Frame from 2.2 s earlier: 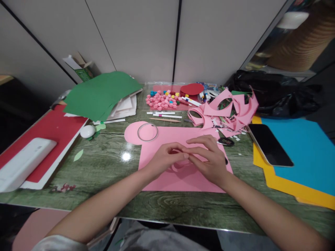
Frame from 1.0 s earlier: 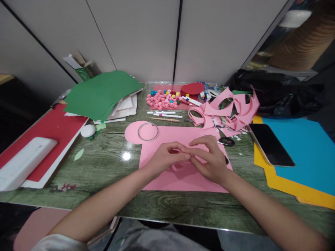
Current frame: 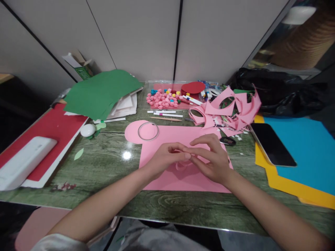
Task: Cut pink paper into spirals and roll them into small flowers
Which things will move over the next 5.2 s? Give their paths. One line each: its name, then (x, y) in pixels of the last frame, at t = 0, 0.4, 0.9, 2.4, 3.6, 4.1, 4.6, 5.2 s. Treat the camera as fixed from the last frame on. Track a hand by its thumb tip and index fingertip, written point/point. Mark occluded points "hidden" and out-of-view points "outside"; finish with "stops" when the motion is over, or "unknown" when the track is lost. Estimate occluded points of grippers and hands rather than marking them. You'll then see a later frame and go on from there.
pink paper spiral strip: (183, 160) (184, 160) (184, 158) (165, 134) (186, 156) (186, 156) (184, 150) (187, 157)
left hand: (191, 156)/(190, 156) (194, 156)/(192, 157) (193, 157)/(191, 157) (157, 126)/(160, 120) (190, 152)/(190, 145) (191, 156)/(189, 147) (189, 152)/(186, 141) (192, 157)/(188, 145)
right hand: (191, 154)/(185, 151) (189, 153)/(187, 153) (190, 154)/(190, 155) (194, 156)/(195, 157) (188, 150)/(190, 150) (187, 153)/(191, 155) (188, 151)/(180, 147) (187, 153)/(191, 156)

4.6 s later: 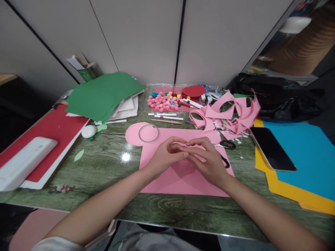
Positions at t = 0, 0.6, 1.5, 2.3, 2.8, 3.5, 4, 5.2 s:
pink paper spiral strip: (184, 153) (188, 160) (187, 157) (185, 158) (186, 159) (187, 159) (187, 158) (185, 157)
right hand: (189, 154)/(181, 150) (187, 156)/(192, 159) (188, 154)/(187, 155) (189, 155)/(180, 151) (188, 155)/(187, 156) (188, 154)/(184, 154) (189, 155)/(186, 155) (190, 154)/(181, 150)

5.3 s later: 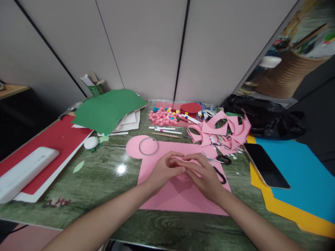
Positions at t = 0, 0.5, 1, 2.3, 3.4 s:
right hand: (188, 168)/(178, 164) (185, 169)/(189, 172) (186, 169)/(182, 168) (186, 170)/(178, 167) (186, 168)/(183, 166)

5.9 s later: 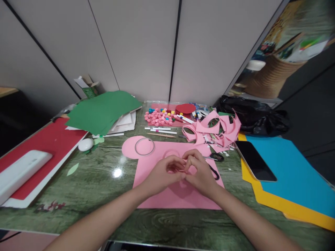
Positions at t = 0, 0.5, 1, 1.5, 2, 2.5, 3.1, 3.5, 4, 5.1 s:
pink paper spiral strip: (178, 160) (179, 171) stops
left hand: (188, 176)/(187, 166) (183, 169)/(180, 158) (186, 173)/(182, 159) (181, 170)/(180, 158) (180, 168)/(179, 156) (183, 171)/(181, 159) (182, 169)/(179, 156) (184, 170)/(181, 158) stops
right hand: (182, 171)/(187, 173) (181, 168)/(178, 166) (181, 168)/(184, 169) (182, 169)/(180, 168) (181, 167)/(172, 163) (180, 167)/(181, 168) (181, 169)/(176, 165) (181, 167)/(180, 167) (181, 168)/(182, 169) (180, 167)/(182, 169)

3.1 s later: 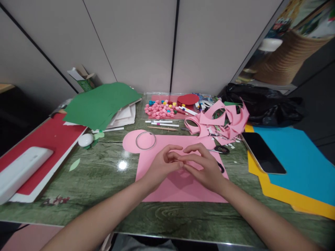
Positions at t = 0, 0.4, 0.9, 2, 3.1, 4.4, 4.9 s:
right hand: (184, 163)/(179, 160) (184, 162)/(183, 161) (184, 162)/(186, 164) (183, 162)/(186, 163) (185, 161)/(185, 162) (183, 164)/(186, 164) (183, 164)/(176, 161)

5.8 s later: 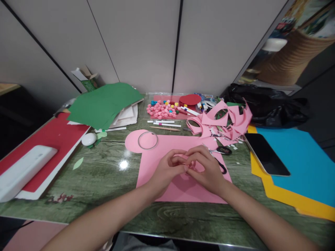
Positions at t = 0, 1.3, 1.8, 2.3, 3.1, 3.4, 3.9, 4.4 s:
right hand: (185, 164)/(188, 166) (186, 165)/(185, 164) (187, 164)/(181, 161) (186, 163)/(187, 163) (186, 164)/(182, 160) (187, 163)/(184, 157) (188, 165)/(181, 157) (187, 163)/(183, 152)

